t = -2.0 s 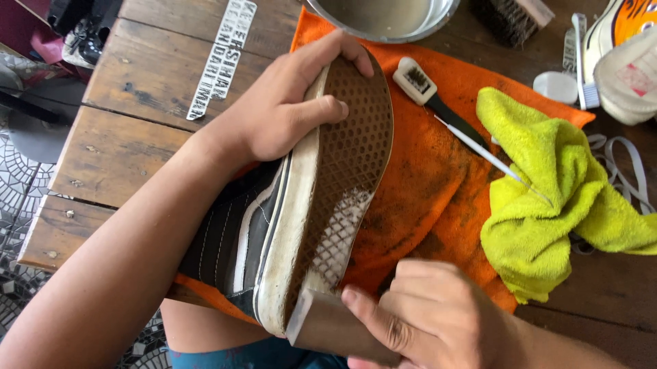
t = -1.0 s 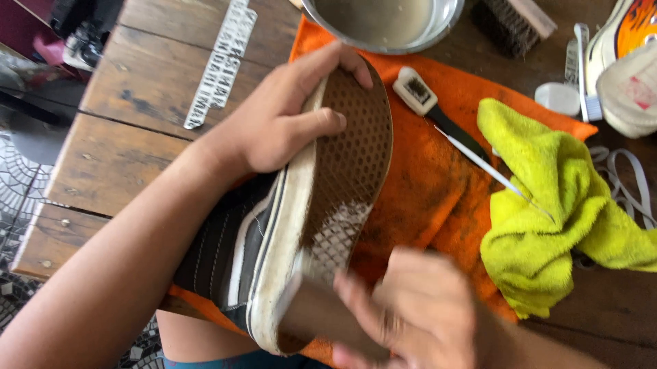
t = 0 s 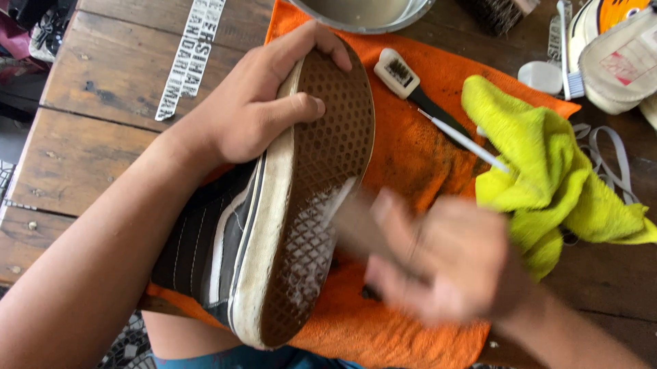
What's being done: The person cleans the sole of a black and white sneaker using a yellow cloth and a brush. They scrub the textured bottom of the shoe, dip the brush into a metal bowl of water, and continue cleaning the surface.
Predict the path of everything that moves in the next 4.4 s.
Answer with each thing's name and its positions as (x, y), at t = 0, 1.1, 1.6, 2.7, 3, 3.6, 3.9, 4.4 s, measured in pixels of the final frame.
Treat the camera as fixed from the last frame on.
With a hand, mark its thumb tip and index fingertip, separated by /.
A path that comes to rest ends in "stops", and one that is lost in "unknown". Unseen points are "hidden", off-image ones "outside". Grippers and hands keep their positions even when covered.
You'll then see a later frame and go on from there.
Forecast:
wooden brush with white bristles: (368, 231) (382, 194) (334, 289) (333, 319) (331, 265) (326, 247) (319, 254) (340, 214)
right hand: (367, 265)/(374, 208) (374, 242)/(378, 188) (355, 297)/(356, 236) (350, 326)/(341, 264) (340, 308)/(342, 240) (329, 302)/(333, 232) (332, 294)/(338, 221) (333, 265)/(344, 203)

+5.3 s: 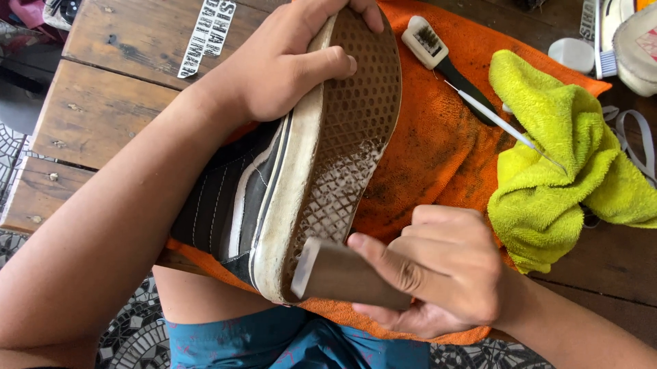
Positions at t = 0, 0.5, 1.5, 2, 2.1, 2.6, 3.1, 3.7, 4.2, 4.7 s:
black and white sneaker with brown sole: (303, 162) (303, 158) (296, 166) (303, 150) (305, 145) (330, 119) (342, 103) (338, 110) (340, 106) (333, 120)
wooden brush with white bristles: (347, 275) (347, 255) (400, 158) (373, 207) (375, 201) (354, 198) (348, 193) (341, 200) (336, 202) (350, 203)
left hand: (348, 67)/(373, 30) (347, 69)/(376, 31) (348, 64)/(374, 31) (352, 34)/outside (350, 35)/outside (353, 35)/outside (358, 26)/outside (351, 39)/(380, 4) (351, 40)/(380, 11) (343, 51)/(366, 23)
right hand: (355, 303)/(355, 233) (379, 265)/(371, 202) (388, 206)/(397, 156) (364, 238)/(393, 166) (361, 234)/(389, 165) (378, 180)/(394, 197) (376, 191)/(371, 182) (374, 201)/(366, 190) (369, 201)/(366, 203) (371, 188)/(405, 218)

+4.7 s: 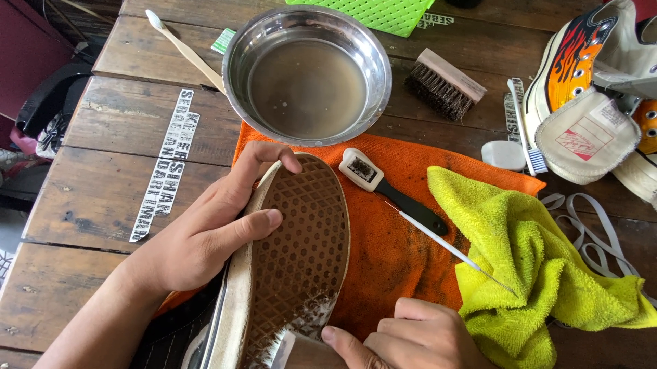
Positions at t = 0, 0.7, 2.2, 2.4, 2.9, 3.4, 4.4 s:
black and white sneaker with brown sole: (273, 277) (262, 300) (242, 332) (245, 335) (244, 328) (245, 320) (268, 286)
wooden brush with white bristles: (306, 354) (348, 359) (402, 354) stops
white-handled metal pick: (443, 244) (443, 244) (545, 312) (467, 316) (444, 325) (444, 340) (433, 279)
left hand: (275, 212)/(297, 176) (276, 230)/(313, 193) (277, 229)/(314, 188) (278, 229)/(313, 185) (277, 230)/(312, 185) (277, 230)/(313, 181) (279, 229)/(312, 173)
right hand: (329, 326)/(368, 357) (375, 368)/(365, 316) (454, 270)/(450, 257) (424, 298)/(405, 289) (394, 315)/(375, 305) (401, 332)/(377, 314) (401, 260)/(393, 249)

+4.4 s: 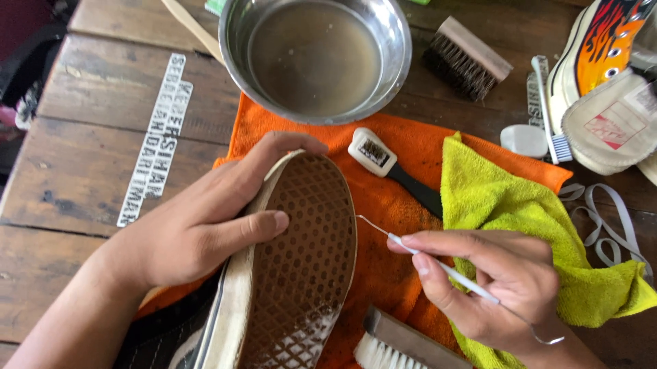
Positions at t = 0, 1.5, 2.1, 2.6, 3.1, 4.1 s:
white-handled metal pick: (452, 273) (452, 292) (449, 298) (451, 296) (456, 292) (456, 304)
right hand: (416, 251)/(407, 239) (417, 267)/(404, 251) (418, 273)/(402, 257) stops

